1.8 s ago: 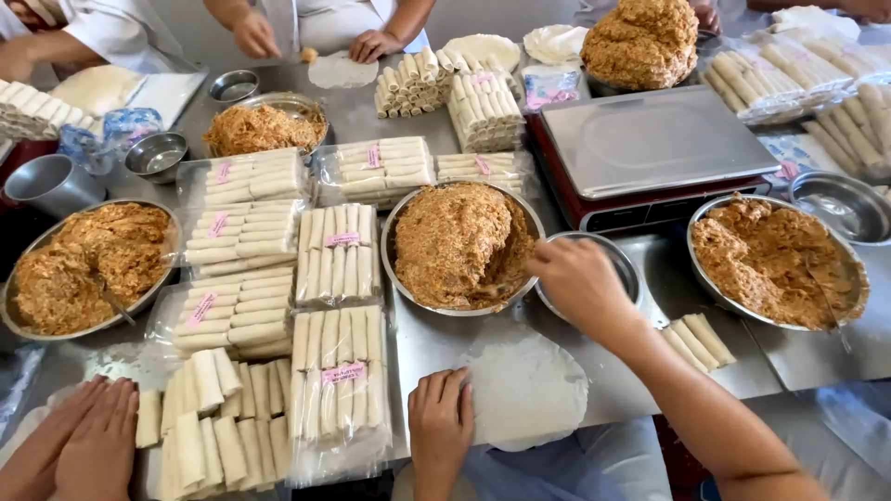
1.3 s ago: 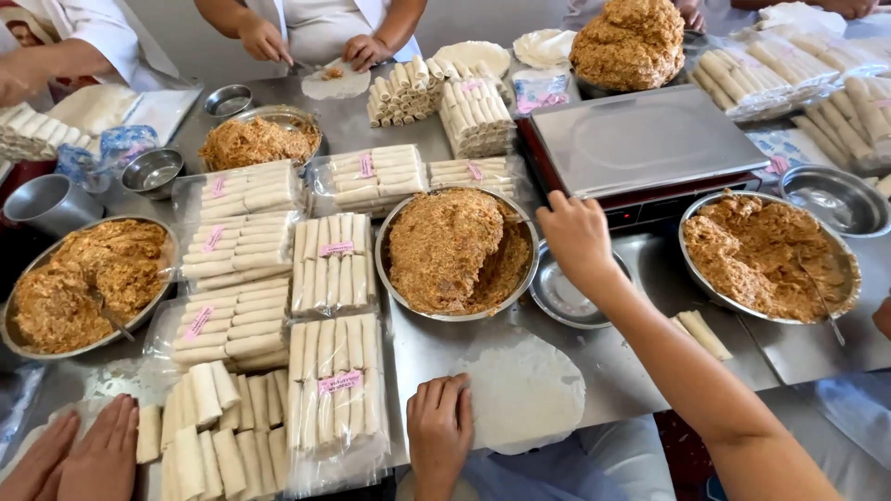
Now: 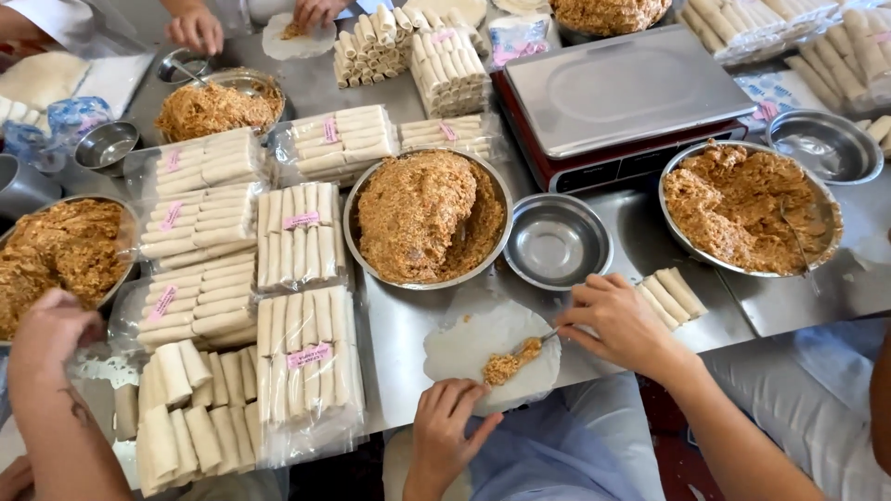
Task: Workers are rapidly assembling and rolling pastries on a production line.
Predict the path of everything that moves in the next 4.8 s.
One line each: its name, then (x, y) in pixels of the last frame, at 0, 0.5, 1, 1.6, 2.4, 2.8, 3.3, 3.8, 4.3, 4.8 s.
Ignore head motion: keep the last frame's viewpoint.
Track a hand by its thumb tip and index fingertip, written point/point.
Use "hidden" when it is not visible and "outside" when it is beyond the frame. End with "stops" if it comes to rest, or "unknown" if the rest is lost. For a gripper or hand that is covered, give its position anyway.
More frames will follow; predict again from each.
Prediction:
metal fork: (543, 338) (542, 327) (509, 315) (509, 357) (522, 342) (524, 348) (512, 346) (530, 339) (462, 238) (484, 257)
left hand: (502, 410)/(485, 390) (479, 401)/(476, 388) (464, 400)/(469, 392) (465, 402)/(467, 393) (459, 402)/(464, 393) (459, 402)/(464, 393) (459, 403)/(465, 394) (461, 404)/(467, 396) (477, 413)/(467, 396) (480, 388)/(477, 389)
right hand: (558, 330)/(564, 326) (557, 321)/(561, 319) (523, 311)/(527, 307) (530, 350)/(536, 348) (549, 338)/(548, 335) (539, 346)/(541, 341) (535, 348)/(535, 337) (549, 333)/(540, 330) (489, 255)/(475, 254) (523, 379)/(527, 375)

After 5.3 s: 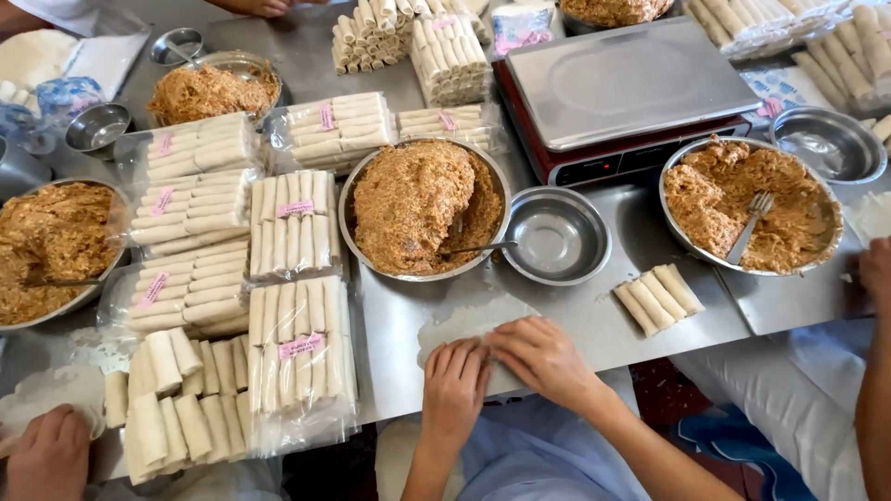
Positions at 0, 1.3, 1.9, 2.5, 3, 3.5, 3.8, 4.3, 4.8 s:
spring roll wrapper with filling: (480, 338) (482, 352) (482, 346) (478, 342) (480, 340) (483, 332) (479, 326) (477, 316) (470, 300)
left hand: (491, 362)/(486, 352) (453, 383)/(448, 347) (474, 370)/(484, 360) (481, 373)/(469, 359) (476, 343)/(471, 344) (475, 339)/(475, 331) (468, 327)/(469, 330) (468, 329)/(466, 316) (461, 306)/(462, 302)
right hand: (496, 356)/(486, 338) (521, 363)/(506, 330) (498, 370)/(499, 336) (490, 364)/(479, 351) (490, 342)/(489, 337) (486, 341)/(486, 327) (484, 326)/(488, 325) (479, 323)/(488, 312) (470, 303)/(486, 301)

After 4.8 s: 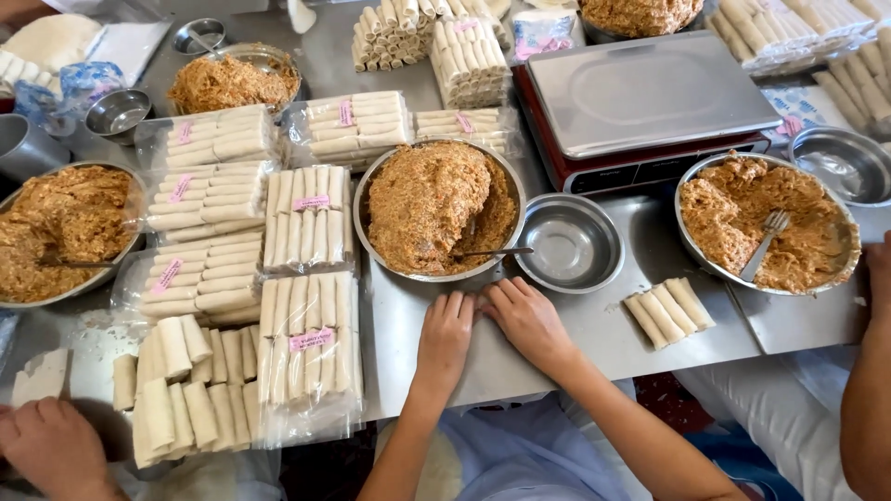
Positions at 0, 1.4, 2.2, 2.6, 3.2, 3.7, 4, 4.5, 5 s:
spring roll wrapper with filling: (480, 302) (569, 388) (676, 295) (683, 306) stops
stack of round pastry wrappers: (437, 470) (437, 470) (437, 470) (437, 470) (413, 479) (390, 489) (413, 472) (478, 394) (467, 395)
left hand: (471, 308)/(472, 303) (538, 396)/(527, 362) (451, 421)/(456, 408) (397, 454)/(399, 452) (378, 475)/(377, 477) (334, 490)/(384, 474) (405, 468)/(405, 444) (424, 434)/(416, 397) (425, 409)/(440, 382)
right hand: (480, 305)/(496, 304) (573, 392)/(568, 382) (661, 326)/(681, 284) (623, 386)/(616, 377) (443, 486)/(439, 487) outside/(418, 485) (400, 480)/(399, 473) (438, 448)/(418, 441) (439, 427)/(434, 429)

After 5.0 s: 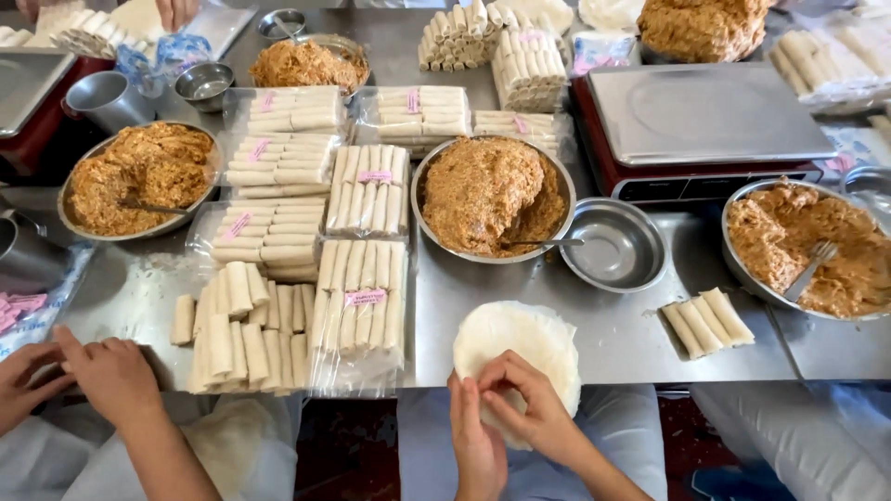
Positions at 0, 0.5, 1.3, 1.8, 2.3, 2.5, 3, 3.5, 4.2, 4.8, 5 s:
stack of round pastry wrappers: (517, 362) (512, 331) (493, 355) (414, 410) (364, 445) (420, 448) (469, 475) (486, 487) (490, 462) stops
thin round pastry wrappers: hidden hidden (563, 333) (519, 452) (450, 450) (487, 449) (530, 420) (536, 418) hidden hidden hidden
left hand: (466, 378)/(481, 358) (444, 363)/(456, 332) (478, 375)/(470, 347) unknown
right hand: (484, 391)/(478, 393) (522, 386)/(516, 376) (601, 339)/(587, 336) (526, 419)/(518, 429) (467, 409)/(474, 411) (467, 429)/(475, 402) (532, 386)/(533, 378) (531, 379)/(528, 371) (533, 376)/(534, 361) (538, 386)/(543, 369) (536, 391)/(542, 374)

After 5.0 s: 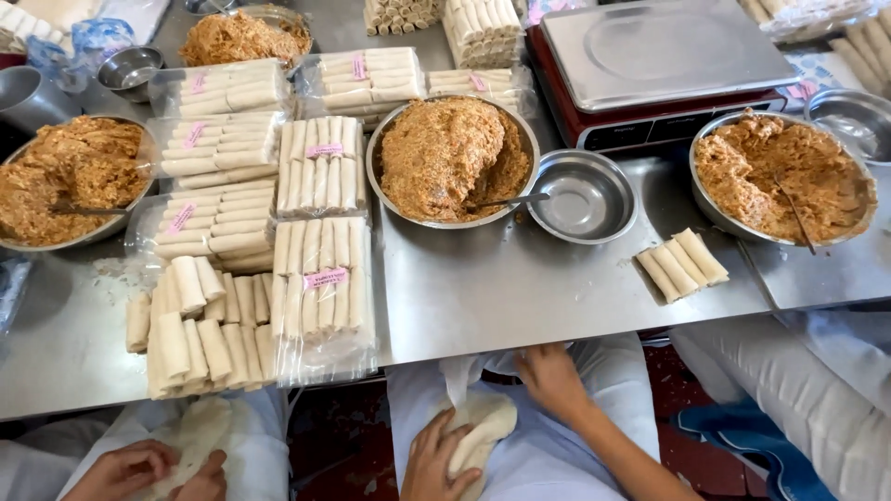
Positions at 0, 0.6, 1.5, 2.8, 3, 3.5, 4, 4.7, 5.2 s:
stack of round pastry wrappers: (475, 434) (456, 478) hidden hidden hidden hidden hidden hidden hidden
thin round pastry wrappers: hidden hidden (486, 326) (493, 325) (493, 320) (495, 327) (509, 318) (500, 306) (497, 315)
thin round pastry wrappers: hidden (512, 437) (424, 241) stops
left hand: (482, 467)/(472, 424) (450, 458)/(431, 455) (458, 319)/(452, 315) (449, 313)/(423, 283) (440, 325)/(445, 327) (468, 336)/(469, 334) (464, 326)/(472, 297) (458, 330)/(462, 326) (453, 321)/(443, 295)
right hand: (518, 359)/(522, 342) (519, 404)/(499, 398) (519, 300)/(511, 268) (526, 346)/(511, 347) (542, 338)/(512, 341) (469, 334)/(480, 333) (488, 321)/(500, 331) (465, 323)/(476, 308) (481, 311)/(468, 308)

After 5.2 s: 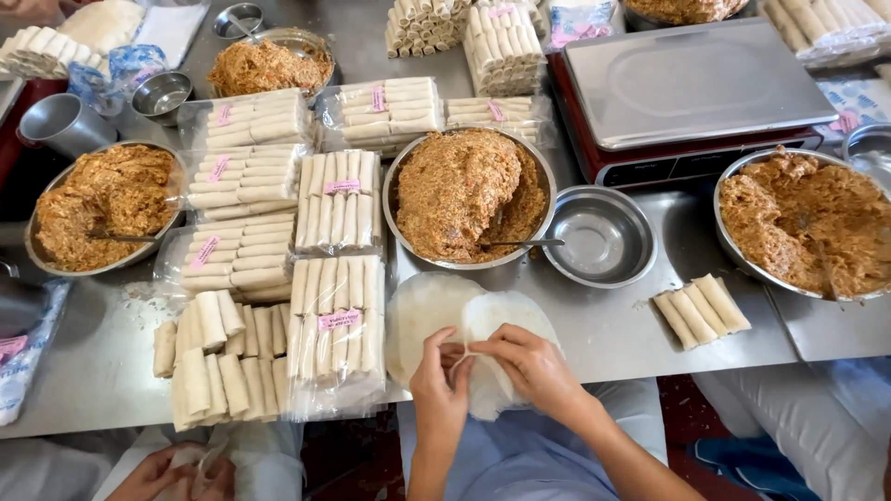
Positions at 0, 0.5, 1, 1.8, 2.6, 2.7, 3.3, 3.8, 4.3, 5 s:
thin round pastry wrappers: (510, 348) (499, 363) (502, 359) (521, 343) (490, 350) (493, 351) (343, 321) stops
thin round pastry wrappers: (433, 323) (433, 323) (433, 323) (433, 323) (433, 323) (433, 323) (443, 334) (458, 338) (470, 335) (466, 335)
left hand: (465, 360)/(456, 333) (456, 366)/(466, 367) (468, 335)/(469, 329) (447, 315)/(447, 311) (460, 328)/(451, 309) (461, 329)/(463, 310) (309, 365)/(295, 351) (441, 384)/(424, 351) (446, 370)/(431, 341) (458, 384)/(443, 348)
right hand: (493, 352)/(480, 348) (510, 330)/(489, 325) (520, 336)/(516, 321) (585, 304)/(587, 313) (483, 353)/(468, 323) (510, 340)/(495, 319) (455, 407)/(445, 386) (463, 402)/(459, 395) (472, 388)/(462, 380) (467, 373)/(464, 360)

